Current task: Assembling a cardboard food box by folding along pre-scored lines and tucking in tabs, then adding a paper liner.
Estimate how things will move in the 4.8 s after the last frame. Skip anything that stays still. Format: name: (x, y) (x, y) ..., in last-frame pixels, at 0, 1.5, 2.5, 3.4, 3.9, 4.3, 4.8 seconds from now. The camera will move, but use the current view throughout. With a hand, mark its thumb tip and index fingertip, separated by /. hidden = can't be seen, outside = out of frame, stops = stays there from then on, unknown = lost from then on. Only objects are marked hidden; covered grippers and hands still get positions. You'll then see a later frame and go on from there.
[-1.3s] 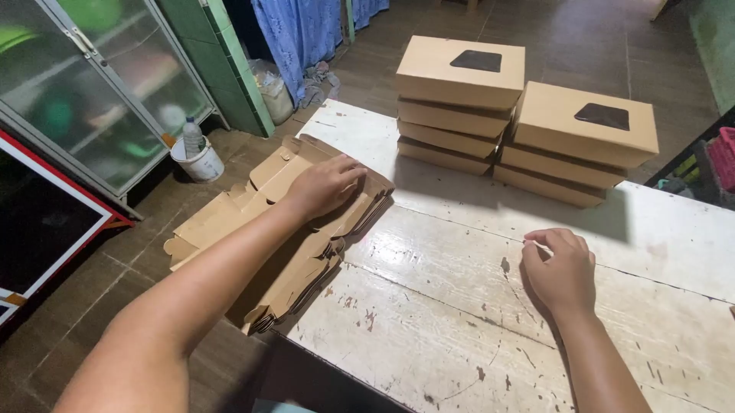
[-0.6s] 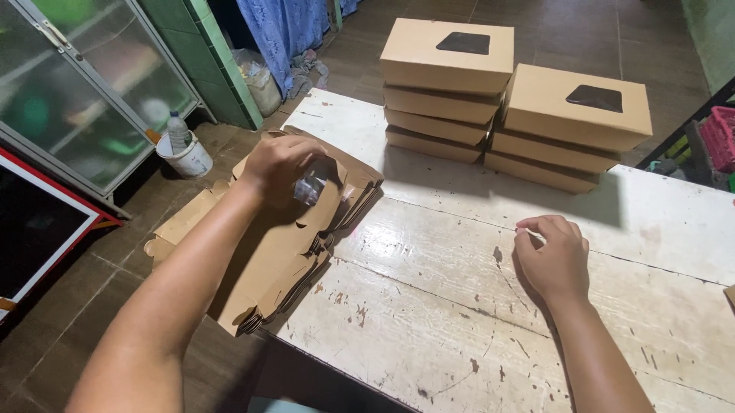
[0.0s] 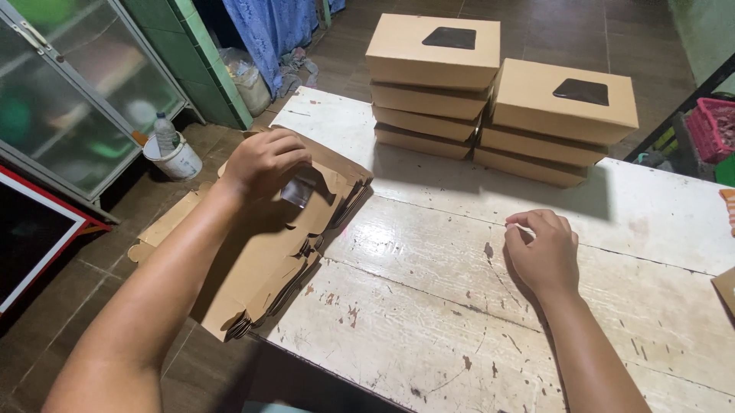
brown cardboard box blank with window: (255, 229) (250, 226) (362, 209) (481, 275) (485, 273) (488, 272) (492, 279)
left hand: (305, 160)/(306, 158) (296, 166)/(299, 152) (242, 112)/(287, 69) (539, 300)/(532, 234) (540, 285)/(535, 232) (543, 283)/(536, 231) (529, 282)/(548, 237)
right hand: (513, 229)/(508, 226) (511, 226)/(505, 222) (545, 217)/(537, 208) (587, 255)/(585, 245) (577, 271)/(593, 273) (597, 274)/(596, 271) (618, 259)/(606, 238)

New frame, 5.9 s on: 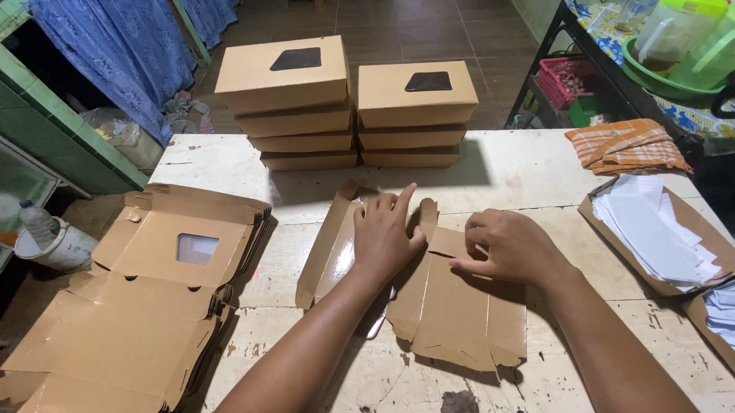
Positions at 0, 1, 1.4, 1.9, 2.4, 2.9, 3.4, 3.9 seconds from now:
brown cardboard box blank with window: (416, 275) (434, 285) (436, 287) (438, 290) (437, 294) (442, 292) (444, 300) (444, 307)
left hand: (415, 231)/(411, 186) (430, 240)/(417, 207) (434, 239)/(423, 211) (432, 240)/(426, 212) (439, 243)/(437, 215) (439, 245)/(420, 210) (436, 241)/(436, 224) (444, 255)/(442, 198)
right hand: (457, 263)/(478, 257) (495, 238)/(484, 212) (476, 237)/(473, 221) (453, 260)/(458, 251) (451, 264)/(451, 245) (481, 241)/(476, 236) (482, 240)/(472, 235) (451, 259)/(451, 231)

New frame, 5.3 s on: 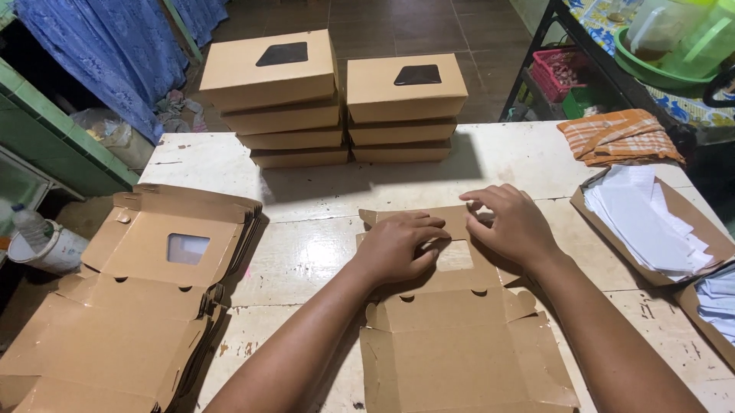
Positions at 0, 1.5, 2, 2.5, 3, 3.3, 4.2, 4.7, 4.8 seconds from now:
brown cardboard box blank with window: (448, 315) (450, 313) (450, 312) (452, 311) (455, 308) (454, 308) (462, 300) stops
left hand: (435, 252)/(448, 236) (401, 215)/(399, 171) (411, 231)/(429, 185) (393, 221)/(408, 197) (400, 219)/(413, 223) (402, 223)/(412, 231) (400, 218)/(402, 179) (423, 236)/(435, 207) (424, 236)/(434, 210)
right hand: (466, 215)/(462, 197) (464, 230)/(447, 207) (469, 232)/(448, 205) (470, 225)/(457, 203) (473, 228)/(472, 222) (457, 238)/(466, 232) (484, 203)/(485, 193) stops

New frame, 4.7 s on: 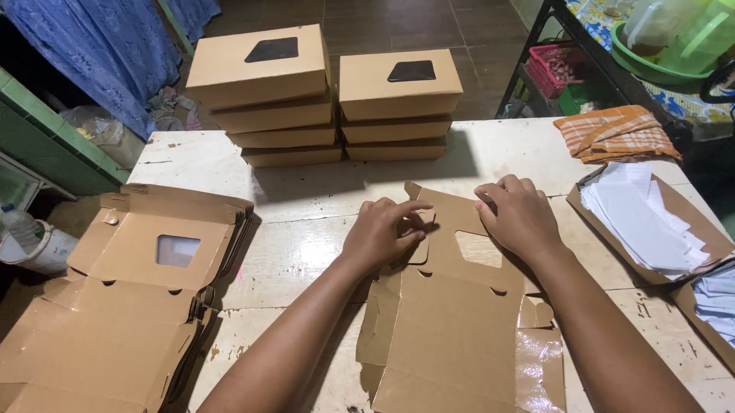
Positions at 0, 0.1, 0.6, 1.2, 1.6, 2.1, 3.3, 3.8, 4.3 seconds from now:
brown cardboard box blank with window: (457, 301) (456, 300) (459, 300) (452, 293) (455, 283) (459, 273) (467, 269) (477, 263) (481, 266)
left hand: (418, 236)/(430, 207) (419, 236)/(429, 209) (420, 235)/(423, 219) (406, 244)/(411, 203) (421, 253)/(438, 221) (427, 241)/(437, 212) (418, 233)/(433, 191) (406, 256)/(440, 208) (397, 212)/(403, 167)
right hand: (480, 202)/(481, 193) (481, 202)/(481, 194) (467, 216)/(469, 211) (430, 284)/(432, 225) (438, 256)/(452, 212) (440, 252)/(455, 228) (428, 290)/(435, 206) (436, 264)/(444, 189) (427, 268)/(424, 238)

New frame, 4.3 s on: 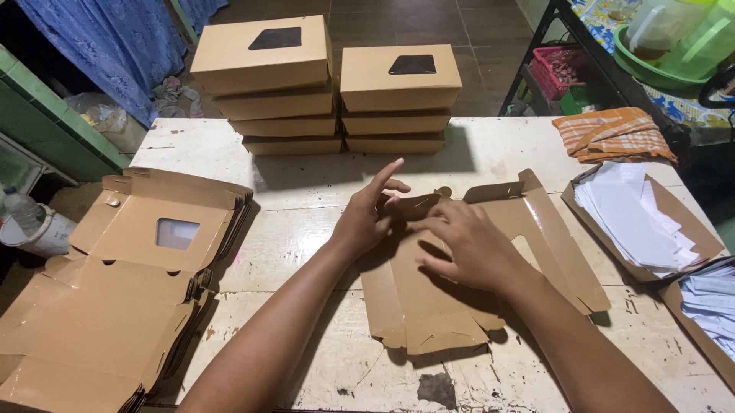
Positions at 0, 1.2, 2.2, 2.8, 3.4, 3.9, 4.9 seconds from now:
brown cardboard box blank with window: (473, 258) (480, 247) (483, 253) (478, 251) (469, 247) (466, 246) (507, 235)
left hand: (393, 204)/(400, 159) (380, 217)/(382, 203) (398, 223)/(409, 184) (388, 227)/(407, 212) (414, 219)/(400, 190) (414, 229)/(415, 232) (421, 245)/(448, 222)
right hand: (421, 260)/(418, 230) (416, 277)/(423, 216) (429, 302)/(408, 232) (462, 259)/(459, 219) (446, 273)/(435, 226) (456, 267)/(433, 224) (450, 268)/(439, 228)

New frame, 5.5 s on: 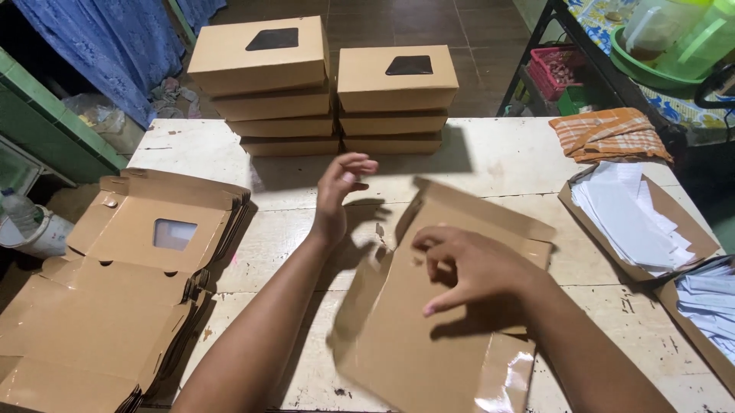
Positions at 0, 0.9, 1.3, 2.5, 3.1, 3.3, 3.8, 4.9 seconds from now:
brown cardboard box blank with window: (442, 298) (437, 287) (407, 276) (374, 266) (372, 264) (373, 262) (372, 263) (360, 256)
left hand: (350, 174)/(368, 157) (396, 265)/(406, 229) (424, 291)/(404, 229) (425, 218)/(430, 205) (441, 228)/(445, 214) (444, 234)/(448, 218) (445, 233)/(448, 216) (431, 214)/(435, 194)
right hand: (432, 323)/(442, 282) (462, 234)/(470, 225) (469, 210)/(473, 199) (470, 194)/(445, 202) (460, 205)/(456, 219) (454, 214)/(453, 225) (448, 214)/(454, 226) (444, 206)/(445, 203)

